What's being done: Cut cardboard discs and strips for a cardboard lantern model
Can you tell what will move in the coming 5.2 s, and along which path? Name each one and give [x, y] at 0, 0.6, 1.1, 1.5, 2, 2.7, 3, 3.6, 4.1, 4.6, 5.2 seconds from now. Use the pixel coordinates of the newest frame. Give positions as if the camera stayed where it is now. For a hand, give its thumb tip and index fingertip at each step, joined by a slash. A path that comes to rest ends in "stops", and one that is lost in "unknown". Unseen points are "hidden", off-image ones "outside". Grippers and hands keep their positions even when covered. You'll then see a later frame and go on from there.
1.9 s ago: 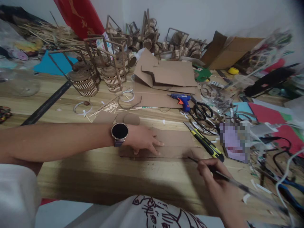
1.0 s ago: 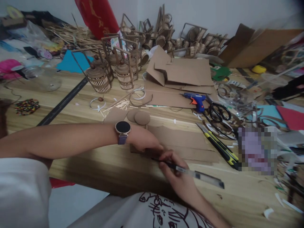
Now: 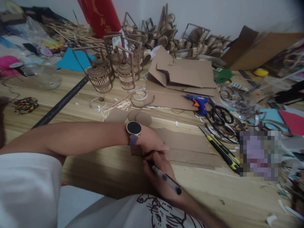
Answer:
black pen with clear barrel: [163, 176] [172, 177] [168, 175] [243, 193] [222, 166] [232, 192] [208, 186] [200, 182] [208, 183] [218, 185] [250, 194]
long narrow cardboard strip: [176, 155] [176, 155] [176, 155] [176, 155] [173, 141] [169, 120] stops
left hand: [147, 153]/[158, 155] [147, 151]/[157, 156] [146, 152]/[157, 156] [145, 152]/[160, 154] [148, 156]/[153, 152] [151, 170]/[155, 165] [152, 172]/[158, 165] [152, 171]/[158, 165] [151, 172]/[158, 165] [152, 173]/[157, 165] [150, 170]/[157, 164]
right hand: [148, 161]/[147, 164] [153, 161]/[151, 165] [150, 161]/[148, 164] [202, 161]/[197, 160] [196, 153]/[197, 153] [188, 165]/[184, 166] [176, 165]/[176, 171] [171, 165]/[172, 170] [177, 164]/[179, 172] [184, 165]/[185, 173] [207, 170]/[207, 176]

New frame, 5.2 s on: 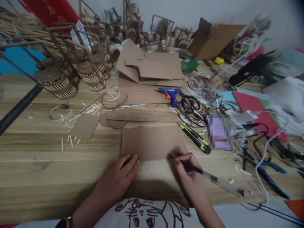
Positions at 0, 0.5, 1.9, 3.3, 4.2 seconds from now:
black pen with clear barrel: [205, 174] [156, 122] [162, 125] stops
yellow and black utility knife: [195, 137] [195, 137] [203, 158] [178, 151] [180, 148]
left hand: [131, 172]/[138, 163] [131, 172]/[138, 162] [130, 160]/[137, 152] [157, 142]/[157, 125] [157, 143]/[158, 126]
right hand: [179, 158]/[180, 163] [171, 125]/[170, 126] [199, 148]/[194, 154] [164, 154]/[161, 151] [164, 151]/[157, 149]

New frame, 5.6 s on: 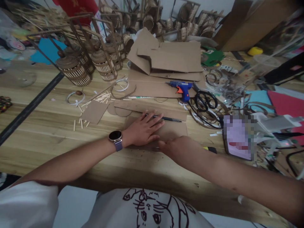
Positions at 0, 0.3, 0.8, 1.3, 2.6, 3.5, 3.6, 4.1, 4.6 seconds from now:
rectangular cardboard sheet: [158, 135] [158, 135] [158, 135] [151, 134] stops
yellow and black utility knife: [186, 149] [187, 149] [192, 150] [183, 152] [192, 152] [200, 155] [201, 155] [204, 156] [208, 157]
right hand: [170, 147]/[164, 147] [173, 146]/[166, 148] [177, 147]/[171, 150] [170, 148]/[164, 149] [177, 150]/[172, 152] [180, 150]/[178, 153] [180, 150]/[178, 152] [184, 151]/[178, 150] [187, 152]/[182, 151]

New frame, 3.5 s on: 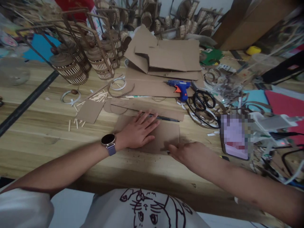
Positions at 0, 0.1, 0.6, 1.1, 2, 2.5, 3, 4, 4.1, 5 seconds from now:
yellow and black utility knife: [197, 155] [199, 155] [201, 156] [205, 157] [213, 159] [214, 159] [218, 160] [174, 150] stops
right hand: [177, 150]/[175, 153] [178, 150]/[175, 152] [181, 151]/[176, 150] [185, 152]/[180, 151] [193, 153]/[192, 156] [193, 153]/[196, 158] [195, 153]/[199, 159] [154, 150]/[158, 148] stops

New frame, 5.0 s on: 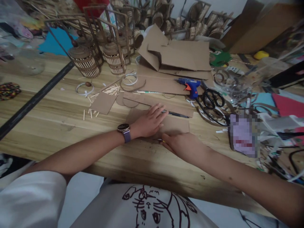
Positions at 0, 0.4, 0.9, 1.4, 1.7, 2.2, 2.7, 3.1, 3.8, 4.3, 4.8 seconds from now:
rectangular cardboard sheet: [159, 127] [159, 127] [159, 127] [159, 127] [159, 127] [159, 127] [157, 128] [166, 128] [159, 143] stops
yellow and black utility knife: [183, 144] [182, 143] [183, 144] [191, 146] [202, 149] [222, 155] [221, 170] [232, 174] [205, 138] [184, 136] [183, 135]
left hand: [162, 124]/[166, 113] [161, 124]/[166, 114] [161, 124]/[166, 113] [162, 125]/[167, 115] [163, 126]/[166, 115] [162, 125]/[166, 114] [151, 135]/[151, 118] [167, 119]/[160, 121] [154, 138]/[148, 144] [159, 116]/[160, 104] [159, 118]/[161, 105]
right hand: [163, 142]/[166, 142] [164, 140]/[164, 141] [167, 141]/[165, 142] [176, 141]/[169, 143] [184, 144]/[176, 144] [203, 149]/[194, 148] [199, 150]/[199, 152] [207, 151]/[210, 150] [187, 137]/[186, 130] [168, 132]/[168, 131] [172, 131]/[168, 131]

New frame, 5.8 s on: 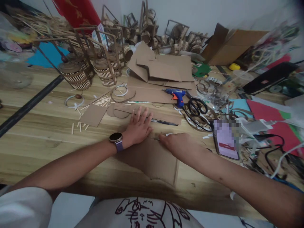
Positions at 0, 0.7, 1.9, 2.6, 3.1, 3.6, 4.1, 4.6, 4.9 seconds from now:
yellow and black utility knife: [182, 144] [182, 144] [199, 151] [204, 154] [214, 160] [197, 152] [180, 146] [179, 144] [187, 147]
right hand: [170, 140]/[163, 141] [171, 140]/[162, 141] [183, 146]/[176, 144] [192, 149]/[181, 147] [193, 154]/[188, 151] [178, 148]/[180, 147] [162, 142]/[163, 141] [164, 140]/[161, 139] [173, 143]/[171, 144]

